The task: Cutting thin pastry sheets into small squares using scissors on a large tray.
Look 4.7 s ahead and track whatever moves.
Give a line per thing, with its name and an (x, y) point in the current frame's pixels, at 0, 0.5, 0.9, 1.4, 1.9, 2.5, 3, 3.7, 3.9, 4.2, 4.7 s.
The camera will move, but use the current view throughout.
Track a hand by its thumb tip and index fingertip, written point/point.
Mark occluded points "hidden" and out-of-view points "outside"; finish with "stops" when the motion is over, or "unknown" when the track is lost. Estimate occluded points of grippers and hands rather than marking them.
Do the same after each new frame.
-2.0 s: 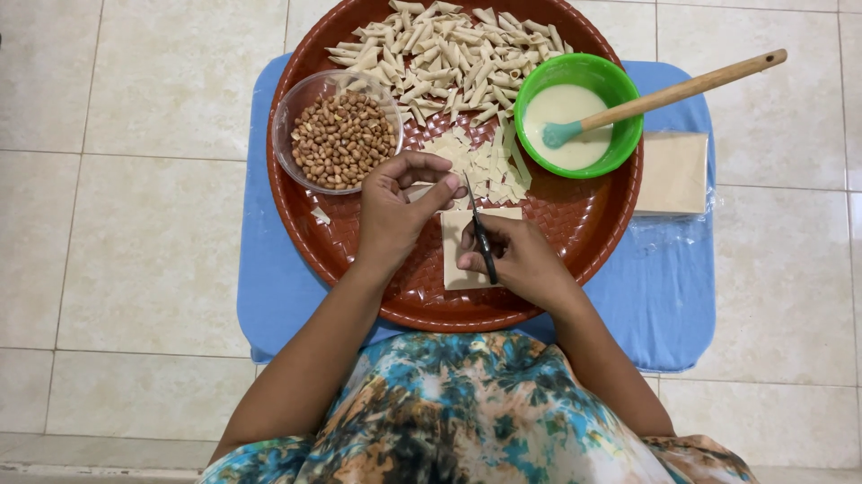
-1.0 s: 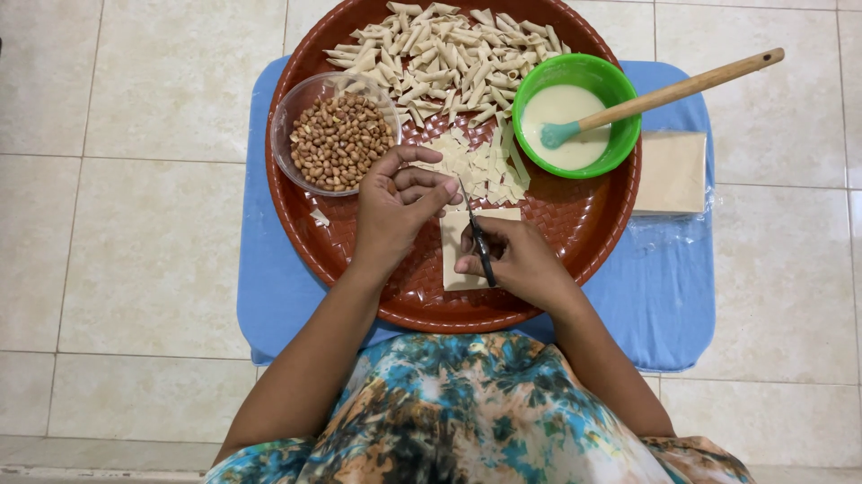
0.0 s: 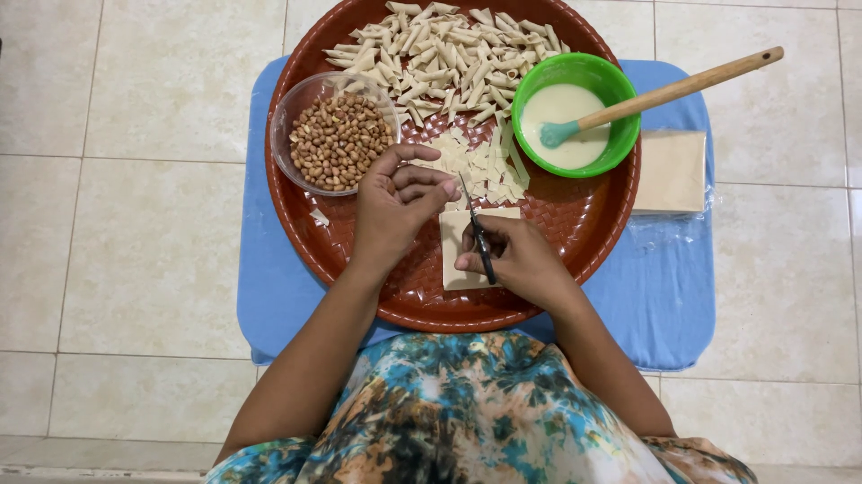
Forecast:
black-handled scissors: (478, 231) (480, 227) (477, 233) (480, 227) (477, 231) (541, 193) (552, 195) (554, 196) (559, 195) (566, 204) (572, 204)
thin pastry strip: hidden hidden hidden hidden hidden hidden hidden (509, 139) (507, 136) (512, 194) (500, 203)
left hand: (450, 186)/(434, 158) (448, 184)/(438, 158) (447, 184)/(431, 156) (444, 184)/(434, 153) (450, 186)/(431, 155) (478, 177)/(481, 156) (499, 143)/(484, 137) (499, 159)/(503, 143) (502, 142)/(504, 138) (504, 200)/(505, 199) (481, 214)/(478, 224)
right hand: (452, 266)/(467, 253) (456, 260)/(469, 255) (453, 266)/(468, 254) (457, 261)/(470, 255) (454, 267)/(468, 256) (505, 204)/(507, 201) (519, 198)/(518, 203) (516, 196)/(520, 204) (516, 194)/(526, 198) (516, 198)/(540, 196) (521, 199)/(545, 198)

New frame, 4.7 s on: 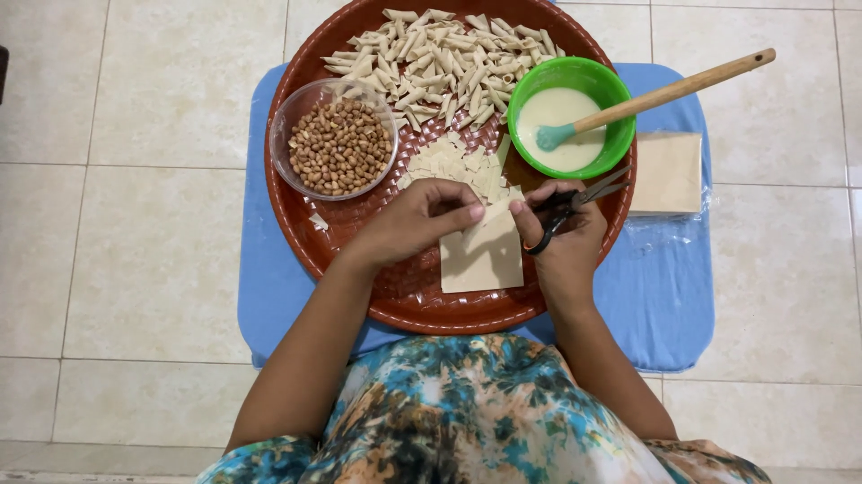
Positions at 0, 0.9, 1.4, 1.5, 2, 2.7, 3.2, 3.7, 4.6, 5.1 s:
black-handled scissors: (566, 204) (531, 207) (479, 230) stops
thin pastry strip: (494, 204) (454, 197) (436, 177) (437, 178) (439, 180) (437, 186) (434, 183) (431, 180) (437, 181) (441, 186)
left hand: (475, 215)/(473, 226) (480, 198)/(478, 186) (457, 174)/(458, 165) (462, 177)/(461, 170) (463, 178)/(464, 170) (466, 187)/(461, 175) (464, 184)/(461, 172) (458, 180)/(452, 165) (458, 179)/(452, 162) (464, 188)/(454, 171)
right hand: (515, 200)/(539, 199) (484, 224)/(498, 215) (451, 264)/(463, 243) (451, 260)/(461, 241) (455, 254)/(468, 249) (451, 260)/(462, 246) (456, 254)/(473, 252) (450, 261)/(463, 248) (450, 260)/(467, 253) (453, 260)/(472, 256)

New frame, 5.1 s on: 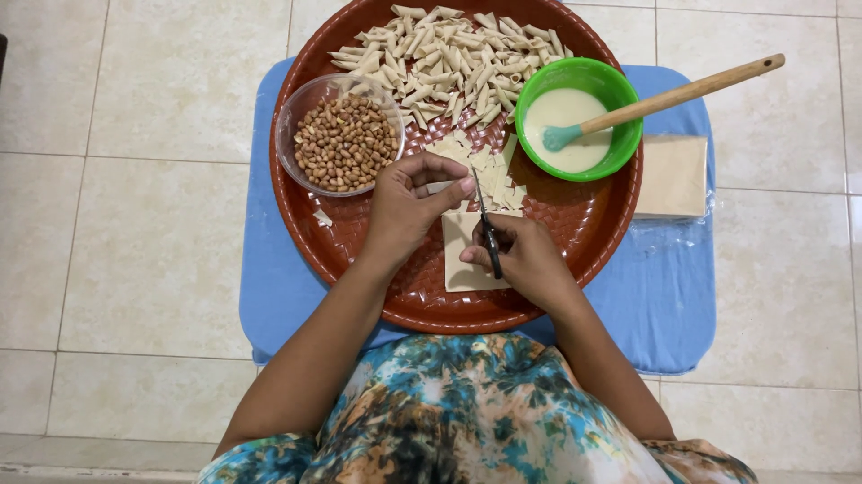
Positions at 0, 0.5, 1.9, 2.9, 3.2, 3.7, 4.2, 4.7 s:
black-handled scissors: (488, 226) (484, 227) (483, 227) (482, 230) (483, 229) (560, 195) (560, 196) (570, 199)
left hand: (472, 187)/(462, 170) (463, 177)/(456, 157) (464, 181)/(460, 165) (465, 189)/(449, 152) (461, 192)/(447, 154) (496, 223)/(499, 210) (494, 227)/(499, 210) (481, 199)/(479, 185)
right hand: (460, 259)/(478, 255) (456, 260)/(472, 252) (456, 261)/(471, 252) (457, 264)/(472, 255) (460, 261)/(476, 255) (528, 196)/(526, 201) (527, 195)/(526, 202) (532, 190)/(538, 197)

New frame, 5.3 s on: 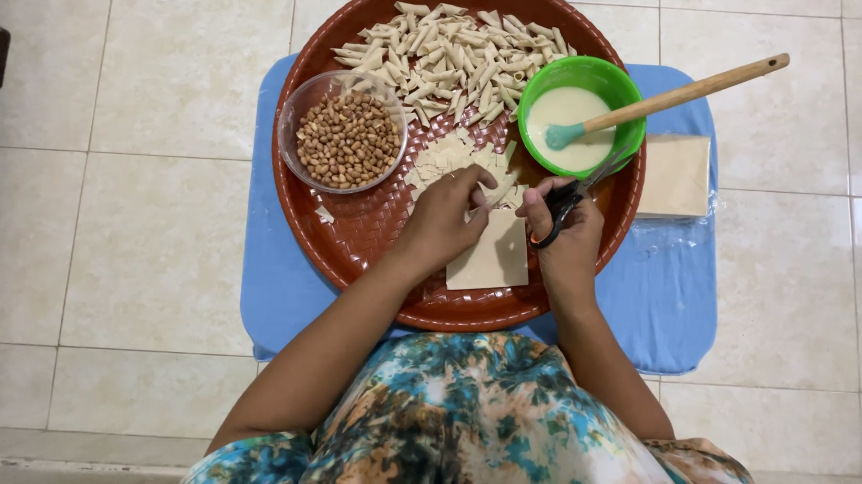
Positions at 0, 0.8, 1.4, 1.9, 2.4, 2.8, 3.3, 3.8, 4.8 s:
black-handled scissors: (568, 196) (565, 210) (570, 216) (567, 213) (491, 229) (493, 224) (489, 229) (488, 228) (550, 208)
long pastry strip: (500, 192) (477, 206) (494, 206) (479, 208) (443, 178) (444, 185) (445, 179) (450, 191) (477, 214)
left hand: (481, 212)/(488, 190) (457, 207)/(471, 179) (508, 244)/(495, 233) (502, 212)/(495, 224) (462, 169)/(470, 189) (469, 173)/(476, 191) (461, 170)/(470, 188) (476, 176)/(474, 200) (498, 216)/(493, 244)
right hand: (528, 187)/(535, 195) (507, 211)/(529, 207) (509, 210)/(535, 214) (508, 207)/(531, 206) (461, 268)/(471, 242) (461, 257)/(472, 245) (459, 267)/(472, 245) (460, 265)/(472, 248) (499, 211)/(507, 216)

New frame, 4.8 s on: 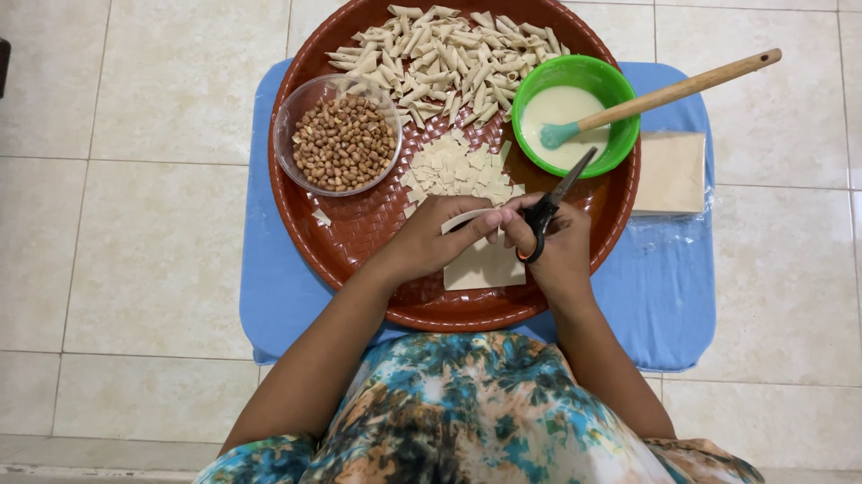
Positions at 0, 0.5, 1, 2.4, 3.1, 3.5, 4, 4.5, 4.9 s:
black-handled scissors: (547, 207) (494, 220) (487, 225) (553, 205) (490, 222) stops
long pastry strip: (474, 214) (451, 169) (452, 182) (484, 197) (457, 163) (464, 169) (469, 172) (466, 166) (472, 173)
left hand: (495, 215)/(490, 243) (457, 172)/(468, 204) (468, 181)/(475, 212) (477, 198)/(474, 225) (438, 165)/(456, 191) (448, 171)/(467, 195) (454, 175)/(470, 197) (452, 170)/(472, 191) (464, 176)/(479, 195)
right hand: (495, 210)/(503, 216) (467, 250)/(473, 232) (458, 258)/(471, 243) (507, 206)/(514, 212) (461, 254)/(468, 236) (462, 260)/(469, 239) (462, 250)/(471, 234) (459, 258)/(470, 237) (461, 251)/(472, 236)

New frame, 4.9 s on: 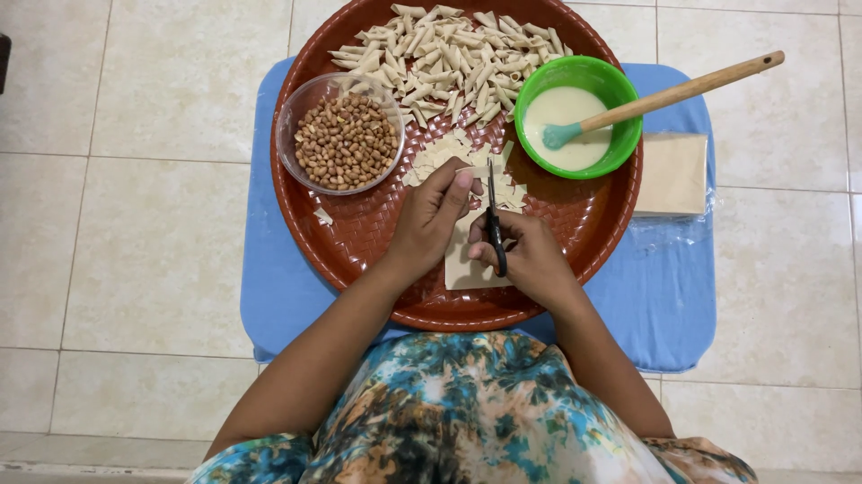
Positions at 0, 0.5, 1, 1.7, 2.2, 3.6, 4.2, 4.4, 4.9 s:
black-handled scissors: (493, 219) (486, 227) (490, 224) (505, 215) (584, 193) (579, 194) (573, 199) (556, 196) (495, 217)
small pastry strip: hidden hidden hidden hidden hidden hidden (517, 192) (498, 181) (472, 150)
left hand: (466, 175)/(481, 195) (458, 167)/(476, 188) (470, 177)/(483, 199) (468, 176)/(474, 200) (492, 165)/(479, 135) (497, 133)/(497, 123) (509, 199)/(516, 176) (488, 190)/(493, 186) (465, 152)/(472, 146)
right hand: (462, 250)/(473, 236) (459, 262)/(472, 243) (459, 256)/(472, 241) (472, 237)/(484, 233) (558, 189)/(540, 198) (548, 189)/(545, 194) (523, 194)/(528, 196) (517, 195)/(522, 197) (465, 245)/(470, 238)

